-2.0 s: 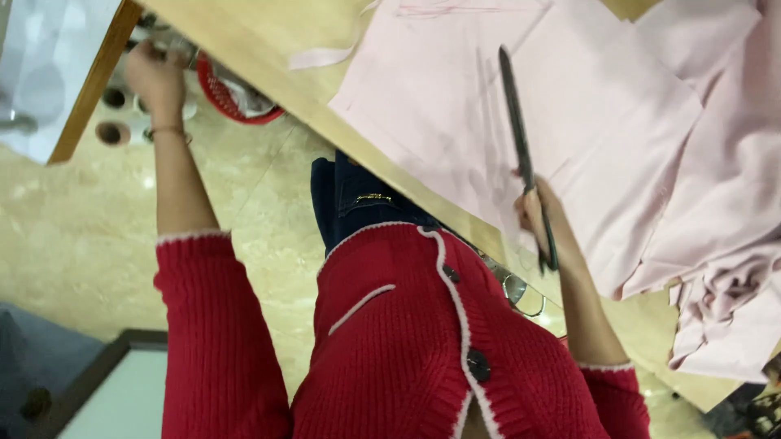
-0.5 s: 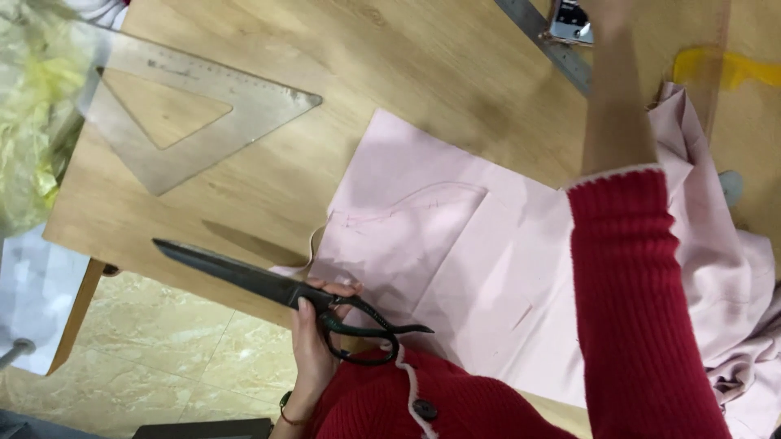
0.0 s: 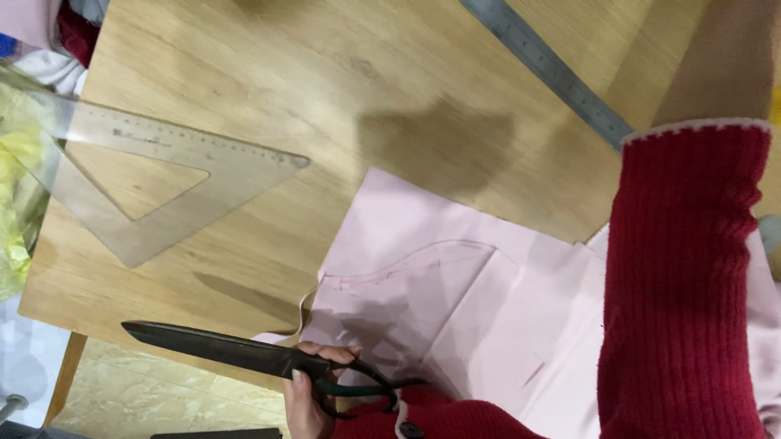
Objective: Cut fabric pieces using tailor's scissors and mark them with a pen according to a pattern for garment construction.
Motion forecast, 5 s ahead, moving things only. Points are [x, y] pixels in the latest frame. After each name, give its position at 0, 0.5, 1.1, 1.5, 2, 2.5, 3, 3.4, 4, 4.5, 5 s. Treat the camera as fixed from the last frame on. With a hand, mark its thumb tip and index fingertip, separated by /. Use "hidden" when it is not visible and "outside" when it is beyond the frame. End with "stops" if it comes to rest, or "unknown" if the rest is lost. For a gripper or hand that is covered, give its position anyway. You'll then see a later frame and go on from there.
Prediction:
large dark tailor's scissors: [293, 362] [303, 357] [416, 413] [572, 435] outside outside [563, 421] [570, 411] [554, 393] [549, 402] [556, 404]
pink fabric sleeve piece with pattern marks: [421, 323] [421, 323] [421, 323] [421, 323] [421, 323] [427, 363] [427, 359] [422, 341] stops
left hand: [298, 372]/[319, 350] [315, 370]/[335, 349] outside/[442, 393] [517, 418]/[527, 402] [534, 381]/[541, 384] [531, 395]/[539, 398] [522, 401]/[525, 401] [501, 351]/[516, 346] [517, 300]/[516, 274] [520, 311]/[533, 288] [521, 312]/[533, 288]
right hand: [485, 35]/outside [527, 72]/[530, 17] outside/[483, 429] outside/[554, 438] outside outside/[574, 431] outside/[541, 415] outside/[546, 400] outside/[535, 380] outside/[533, 391] outside/[535, 388]

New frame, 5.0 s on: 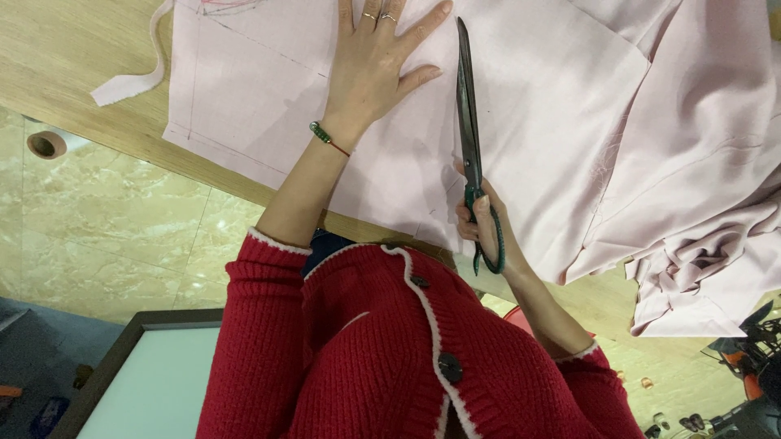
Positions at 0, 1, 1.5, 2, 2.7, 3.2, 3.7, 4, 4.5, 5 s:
large dark tailor's scissors: [472, 165] [503, 137] [514, 114] [521, 101] [523, 72] [531, 55] [546, 33] [551, 25] [535, 5] outside
left hand: [443, 66]/outside [447, 67]/outside [447, 69]/outside [448, 69]/outside [452, 70]/outside [452, 65]/outside [451, 64]/outside [407, 86]/[352, 23] [364, 102]/[291, 51] [364, 101]/[291, 50]
right hand: [481, 198]/[456, 162] [520, 167]/[488, 141] [533, 148]/[500, 122] [542, 132]/[509, 114] [554, 93]/[506, 90] [558, 74]/[514, 67] [569, 70]/[543, 38] [573, 60]/[546, 34] [565, 38]/[535, 13] [566, 28]/outside

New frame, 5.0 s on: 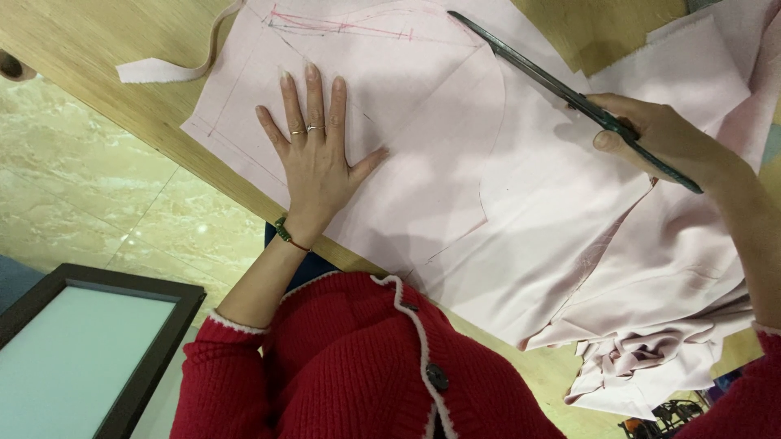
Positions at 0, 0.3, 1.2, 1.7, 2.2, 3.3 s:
large dark tailor's scissors: [577, 101] [582, 97] [572, 84] [556, 77] [546, 71] [513, 56]
pink fabric sleeve piece with pattern marks: [360, 134] [356, 129] [343, 117] [340, 103] [330, 97] [313, 90]
left hand: [395, 147]/[339, 79] [393, 144]/[339, 75] [381, 140]/[336, 55] [369, 135]/[335, 40] [354, 126]/[331, 26] [342, 121]/[328, 18]
right hand: [597, 144]/[573, 105] [606, 137]/[572, 107] [583, 114]/[555, 102] [572, 114]/[547, 93] [567, 108]/[541, 92] [528, 96]/[507, 76]

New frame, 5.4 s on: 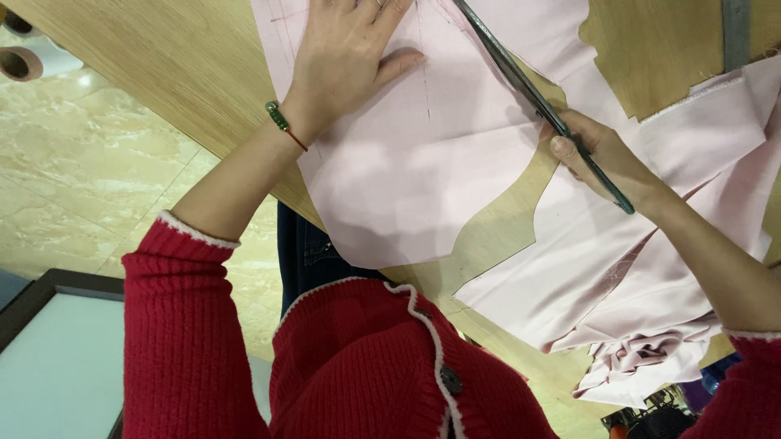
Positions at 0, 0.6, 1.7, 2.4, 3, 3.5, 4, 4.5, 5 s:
large dark tailor's scissors: [543, 107] [523, 110] [492, 106] [485, 108] [484, 104] [554, 97] [600, 247] [583, 263] [542, 309]
pink fabric sleeve piece with pattern marks: hidden [407, 120] [401, 120] [401, 120] [401, 120] [403, 117] [417, 140] [432, 165] [411, 171]
right hand: [553, 139]/[542, 141] [525, 142]/[519, 129] [493, 138]/[485, 147] [480, 137]/[478, 141] [479, 129]/[479, 140] [563, 117]/[528, 125] [554, 263]/[599, 263] [553, 295]/[594, 286] [548, 359]/[525, 306]

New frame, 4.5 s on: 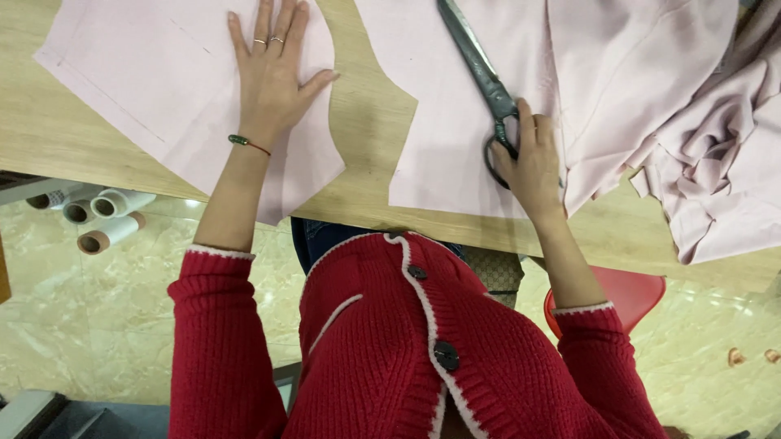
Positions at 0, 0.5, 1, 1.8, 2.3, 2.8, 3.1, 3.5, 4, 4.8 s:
large dark tailor's scissors: [492, 88] [447, 150] [411, 150] [401, 140] [400, 138] [402, 136] [404, 135] [415, 132] [502, 104] [496, 96]
pink fabric sleeve piece with pattern marks: [214, 79] [249, 110] [235, 93] [226, 91] [226, 91] [226, 91] [226, 91] [226, 91] [226, 69] [245, 87]
left hand: [343, 71]/[306, 4] [353, 96]/[350, 52] [341, 94]/[354, 54] [338, 96]/[350, 53] [340, 95]/[351, 52] [338, 96]/[350, 52] [340, 95]/[350, 52] [344, 95]/[351, 54] [338, 101]/[342, 47] [317, 44]/[274, 3]
right hand: [496, 143]/[521, 101] [465, 190]/[441, 164] [413, 180]/[398, 159] [385, 173]/[396, 139] [382, 168]/[395, 139] [386, 163]/[387, 141] [382, 158]/[386, 134] [400, 158]/[398, 136] [491, 155]/[521, 112] [645, 81]/[691, 77]

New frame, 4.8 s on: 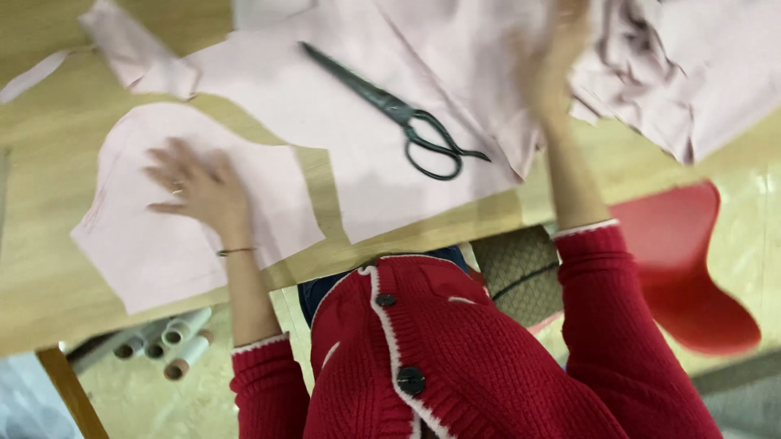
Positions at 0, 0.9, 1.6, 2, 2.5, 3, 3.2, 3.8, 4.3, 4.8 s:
pink fabric sleeve piece with pattern marks: [189, 207] [183, 217] [187, 207] [187, 207] [187, 207] [187, 207] [187, 207] [181, 214] [209, 208] [209, 209]
large pink fabric length: [421, 85] [364, 102] [305, 88] [310, 77] stops
black pen: hidden hidden hidden hidden [95, 289] [94, 193] [93, 195] [103, 174] [116, 182] [148, 191]
left hand: [214, 152]/[167, 141] [260, 189]/[217, 177] outside unknown
right hand: [513, 26]/[549, 1] [349, 141]/[349, 118] [227, 155]/[229, 152] [100, 257]/[85, 260] [79, 319]/[46, 275] [78, 190]/[97, 193] [74, 196]/[100, 198] [87, 164]/[102, 171] [99, 175]/[115, 183] [131, 189]/[148, 193]

